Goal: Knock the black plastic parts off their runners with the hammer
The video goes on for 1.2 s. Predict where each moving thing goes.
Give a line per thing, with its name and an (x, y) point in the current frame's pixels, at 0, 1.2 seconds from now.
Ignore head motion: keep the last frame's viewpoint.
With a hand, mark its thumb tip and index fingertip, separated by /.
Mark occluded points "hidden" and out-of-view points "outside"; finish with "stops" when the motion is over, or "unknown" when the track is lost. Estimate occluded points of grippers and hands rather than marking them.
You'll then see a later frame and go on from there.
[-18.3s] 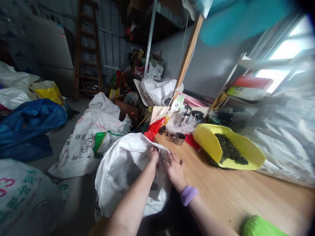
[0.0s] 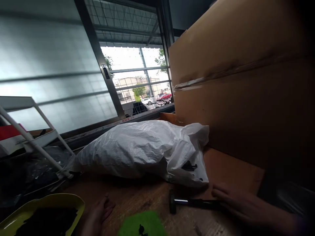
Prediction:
full white sack with printed characters: (143, 149) (131, 155)
left hand: (108, 196)/(108, 198) (119, 186)/(117, 194)
right hand: (219, 198)/(209, 195) (90, 152)/(91, 145)

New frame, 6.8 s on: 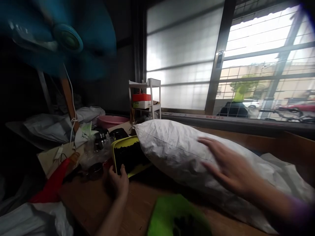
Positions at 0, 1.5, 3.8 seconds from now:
full white sack with printed characters: (207, 164) (245, 158) hidden
yellow scoop of black parts: (131, 157) (133, 150) (133, 150)
left hand: (123, 164)/(115, 164) (148, 163)/(135, 150) unknown
right hand: (207, 165)/(201, 140) outside/(299, 85) unknown

